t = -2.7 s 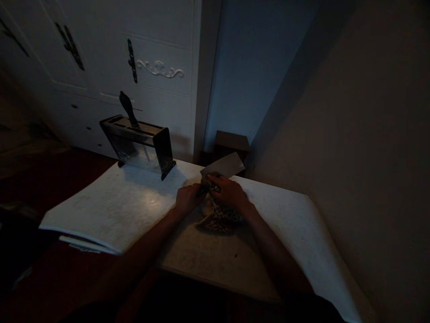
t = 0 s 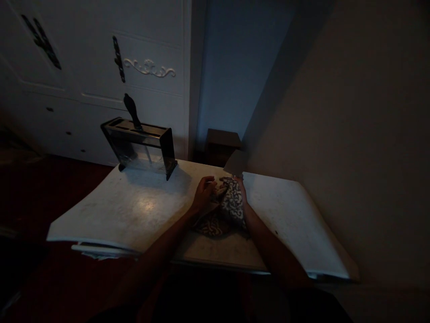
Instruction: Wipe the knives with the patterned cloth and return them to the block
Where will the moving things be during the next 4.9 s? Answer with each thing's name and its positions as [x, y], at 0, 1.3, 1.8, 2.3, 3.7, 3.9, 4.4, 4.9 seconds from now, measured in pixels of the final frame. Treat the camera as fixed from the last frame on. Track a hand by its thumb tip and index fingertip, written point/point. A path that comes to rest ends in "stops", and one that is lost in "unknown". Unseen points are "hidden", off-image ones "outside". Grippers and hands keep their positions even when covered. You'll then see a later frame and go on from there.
cleaver with black handle: [232, 166] [239, 163] [241, 160] [245, 165] [239, 169] [240, 170] [234, 170] [233, 174]
patterned cloth: [227, 205] [228, 204] [227, 207] hidden [226, 212] [226, 213] [226, 211] [232, 205]
left hand: [215, 182]/[214, 179] [226, 197]/[222, 188] [219, 194]/[218, 194] [224, 197]/[222, 191] [221, 193]/[215, 201] [217, 188]/[213, 199] [217, 185]/[210, 198] [214, 183]/[204, 195]
right hand: [233, 177]/[224, 181] [231, 181]/[228, 181] [231, 188]/[228, 185] unknown

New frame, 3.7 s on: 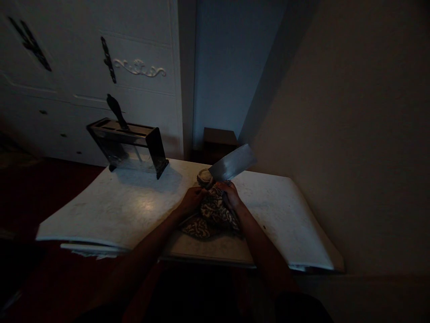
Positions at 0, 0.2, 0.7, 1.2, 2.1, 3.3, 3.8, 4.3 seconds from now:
cleaver with black handle: [227, 167] [228, 167] [222, 168] [221, 171] [219, 173] [217, 172] [213, 175] [211, 175]
patterned cloth: [214, 209] [213, 210] [214, 208] [222, 202] [225, 198] [228, 196] [227, 194] [224, 194]
left hand: [208, 190]/[204, 199] [205, 186]/[203, 197] [205, 183]/[199, 196] [202, 181]/[193, 193] [197, 178]/[191, 188] [191, 177]/[187, 187] stops
right hand: [217, 185]/[217, 184] [217, 187]/[219, 187] [222, 182]/[222, 182] [235, 176]/[233, 177] [240, 175]/[239, 175] [248, 173]/[246, 172] [231, 179]/[237, 171] [226, 185]/[226, 173]

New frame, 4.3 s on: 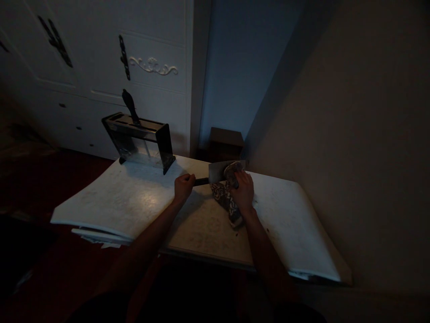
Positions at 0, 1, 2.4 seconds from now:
cleaver with black handle: [217, 173] [219, 156] [198, 180]
left hand: [194, 175]/[190, 185] [196, 168]/[199, 181] [182, 207]/[178, 193]

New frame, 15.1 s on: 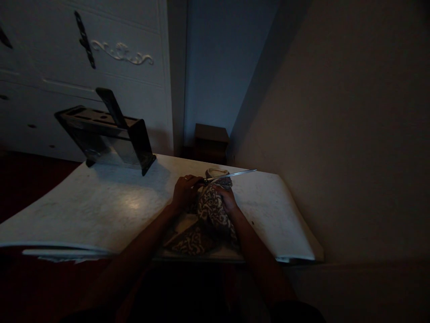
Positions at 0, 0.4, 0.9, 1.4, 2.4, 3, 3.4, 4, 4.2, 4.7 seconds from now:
left hand: [202, 184]/[203, 179] [203, 185]/[204, 180] [203, 185]/[204, 181] [201, 185]/[203, 181] [202, 186]/[204, 182] [201, 186]/[200, 193] [206, 189]/[204, 189] [206, 191]/[202, 187] [207, 188]/[202, 186] [204, 180]/[195, 180]
right hand: [214, 187]/[214, 183] [214, 185]/[215, 179] [213, 184]/[215, 181] [213, 184]/[215, 182] [214, 185]/[215, 180] [213, 188]/[215, 181] [214, 185]/[215, 183] [222, 181]/[222, 181] stops

